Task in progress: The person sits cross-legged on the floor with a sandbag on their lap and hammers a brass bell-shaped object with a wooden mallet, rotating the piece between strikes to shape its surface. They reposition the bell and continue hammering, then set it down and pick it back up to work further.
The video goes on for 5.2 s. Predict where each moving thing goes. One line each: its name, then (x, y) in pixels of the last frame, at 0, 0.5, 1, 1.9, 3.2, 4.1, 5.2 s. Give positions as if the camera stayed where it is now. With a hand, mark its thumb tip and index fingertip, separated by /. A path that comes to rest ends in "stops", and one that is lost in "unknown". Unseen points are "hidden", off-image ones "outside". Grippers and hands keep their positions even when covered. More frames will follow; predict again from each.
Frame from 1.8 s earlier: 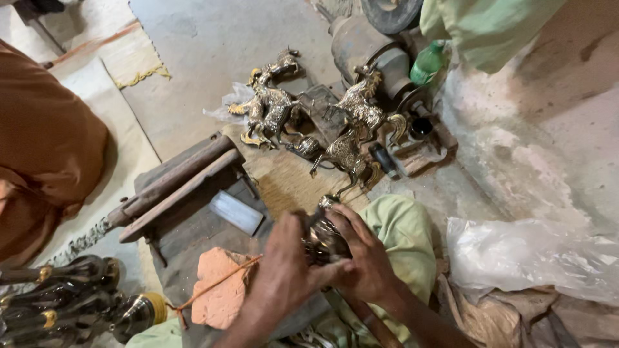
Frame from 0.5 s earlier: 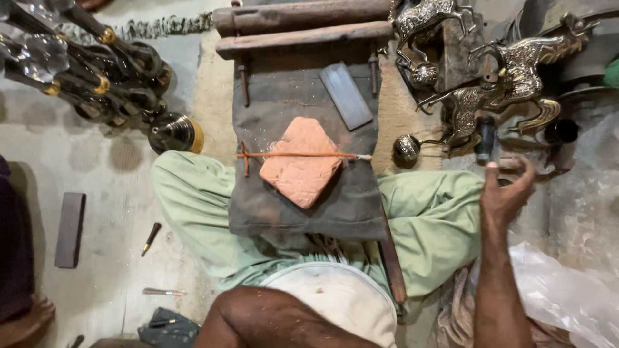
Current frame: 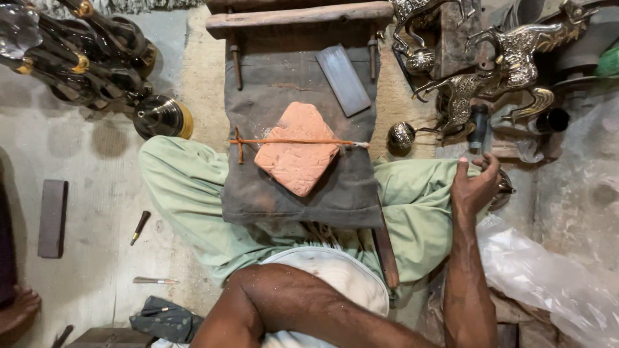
gold-rimmed brass bell-shaped piece: (159, 117) (159, 117) (159, 117) (165, 115) (305, 121) (319, 124) (325, 126)
wooden mallet stick: (385, 251) (385, 251) (385, 251) (385, 251) (385, 251) (400, 197) (438, 68)
small steel chisel: hidden hidden hidden hidden (293, 78) (323, 81) (347, 85)
right hand: (462, 149)/(490, 141) (457, 151)/(484, 145) (453, 150)/(467, 144) (388, 162)/(401, 130) (326, 134)/(336, 129) (390, 189)/(395, 178) (422, 122)/(438, 88)

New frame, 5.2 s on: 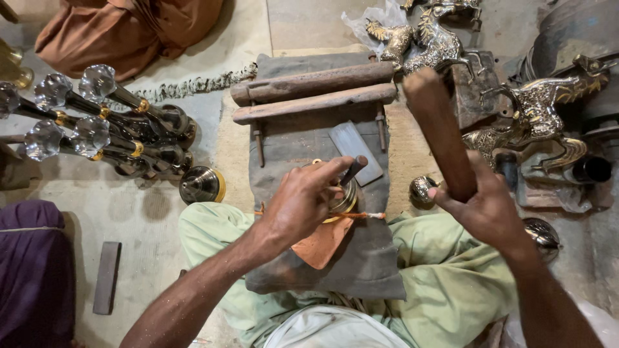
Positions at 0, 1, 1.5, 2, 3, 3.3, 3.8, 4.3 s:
gold-rimmed brass bell-shaped piece: (339, 196) (334, 191) (326, 183) (329, 195) (320, 191) (317, 191) (320, 189) (314, 183)
wooden mallet stick: (445, 140) (440, 199) (435, 240) (465, 199) (333, 135) (366, 140) (404, 181) (415, 241)
small steel chisel: (351, 173) (360, 183) (366, 208) (360, 192) (297, 181) (323, 178) (334, 180) (345, 208)
left hand: (331, 194)/(353, 159) (336, 200)/(357, 179) (343, 214)/(365, 202) (330, 202)/(359, 184) (309, 198)/(291, 167) (307, 194)/(320, 163) (320, 200)/(336, 171) (327, 215)/(358, 201)
right hand: (433, 195)/(445, 161) (425, 227)/(442, 203) (415, 248)/(444, 228) (430, 229)/(451, 216) (408, 142)/(376, 114) (423, 172)/(404, 118) (432, 211)/(441, 170) (415, 258)/(446, 237)

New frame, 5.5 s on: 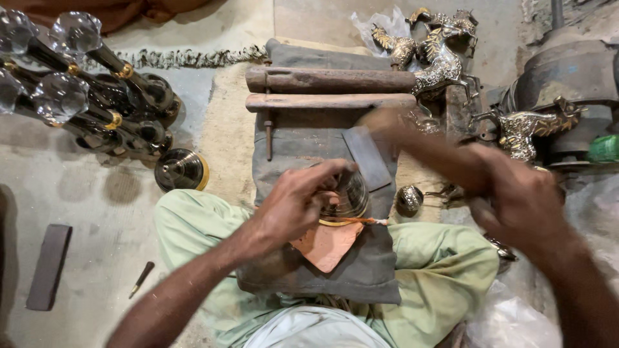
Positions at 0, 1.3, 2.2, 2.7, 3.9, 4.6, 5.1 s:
gold-rimmed brass bell-shaped piece: (344, 196) (338, 194) (332, 186) (331, 185) (332, 190) (331, 194) (328, 194)
wooden mallet stick: (440, 157) (450, 177) (451, 269) (503, 259) (366, 116) (462, 142) (435, 202)
small steel chisel: (341, 178) (354, 180) (362, 221) (362, 219) (297, 171) (336, 176) (345, 195)
left hand: (325, 193)/(349, 166) (324, 195)/(358, 169) (336, 225)/(365, 216) (336, 227)/(369, 214) (314, 191)/(296, 164) (325, 193)/(345, 161) (321, 213)/(345, 190)
right hand: (473, 188)/(472, 148) (463, 220)/(471, 181) (424, 258)/(448, 251) (441, 246)/(474, 230) (422, 135)/(398, 100) (453, 193)/(465, 156) (442, 213)/(459, 188)

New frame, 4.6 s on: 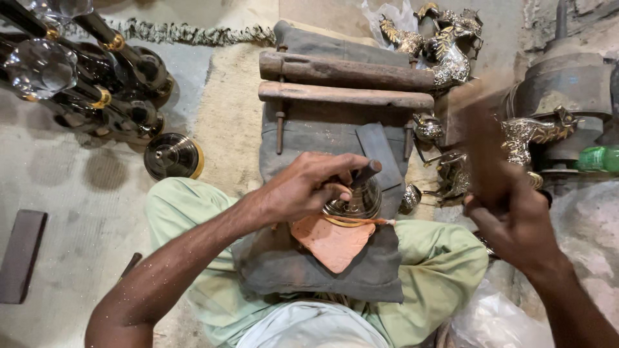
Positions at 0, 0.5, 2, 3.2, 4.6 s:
wooden mallet stick: (486, 150) (452, 208) (429, 126) (434, 180) (437, 131)
small steel chisel: (361, 178) (370, 198) (331, 161) (351, 178) (336, 160)
left hand: (347, 195)/(373, 163) (344, 216)/(371, 193) (329, 185)/(335, 149) (336, 188)/(369, 167) (328, 180)/(343, 143)
right hand: (472, 200)/(489, 164) (456, 218)/(480, 195) (477, 154)/(463, 106) (470, 205)/(480, 169) (467, 174)/(467, 122)

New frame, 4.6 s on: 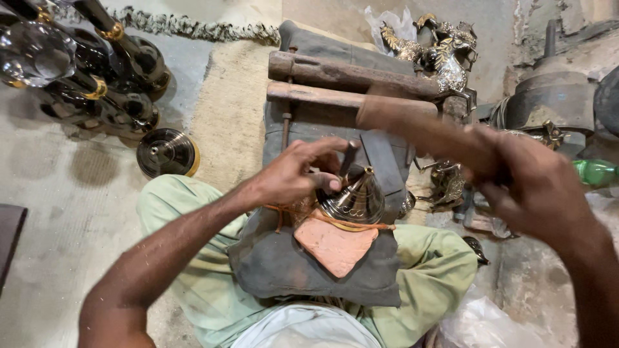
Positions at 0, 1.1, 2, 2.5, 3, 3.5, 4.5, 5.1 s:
gold-rimmed brass bell-shaped piece: (354, 198) (383, 204) (385, 203) (390, 210) (389, 206) (382, 206) stops
wooden mallet stick: (445, 140) (420, 137) (419, 152) (450, 151) (443, 159) (403, 164) (434, 151) (426, 174)
small steel chisel: (345, 164) (372, 186) (374, 190) (411, 192) (394, 184) (360, 196) (398, 186) hidden
left hand: (337, 184)/(353, 148) (376, 202)/(372, 169) (372, 205)/(374, 175) (382, 206)/(421, 179) (362, 198)/(400, 173) (366, 205)/(357, 187) (373, 195)/(411, 172) (365, 199)/(398, 172)
right hand: (472, 183)/(475, 133) (450, 173)/(464, 125) (482, 173)/(463, 146) (470, 177)/(484, 162) (471, 192)/(475, 168) (473, 174)/(462, 152) (463, 199)/(474, 161) (458, 192)/(474, 162)

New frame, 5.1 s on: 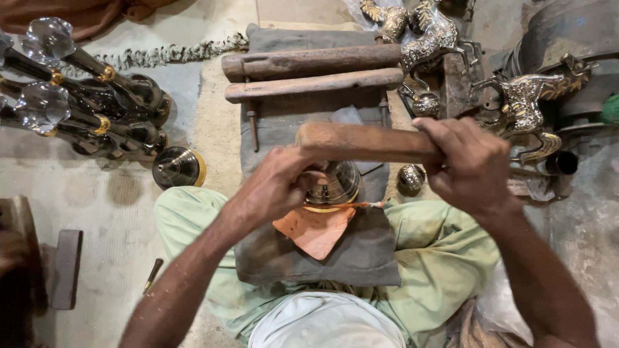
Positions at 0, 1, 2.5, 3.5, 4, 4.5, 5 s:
gold-rimmed brass bell-shaped piece: (332, 184) (326, 177) (326, 177) (327, 177) (324, 177) stops
wooden mallet stick: (382, 143) (355, 74) (374, 106) (407, 88) (432, 123) (405, 92) (391, 95)
small steel chisel: hidden (293, 157) (300, 155) (296, 153) (318, 157) (309, 152) (288, 152)
left hand: (316, 179)/(336, 146) (303, 171)/(289, 145) (305, 174)/(299, 154) (303, 172)/(298, 138) (305, 175)/(326, 146) (297, 168)/(313, 140) (297, 172)/(290, 135)
right hand: (422, 156)/(425, 120) (412, 106)/(388, 61) (414, 120)/(390, 84) (425, 98)/(408, 61) (454, 147)/(462, 109) (439, 128)/(429, 84) (429, 108)/(399, 72)

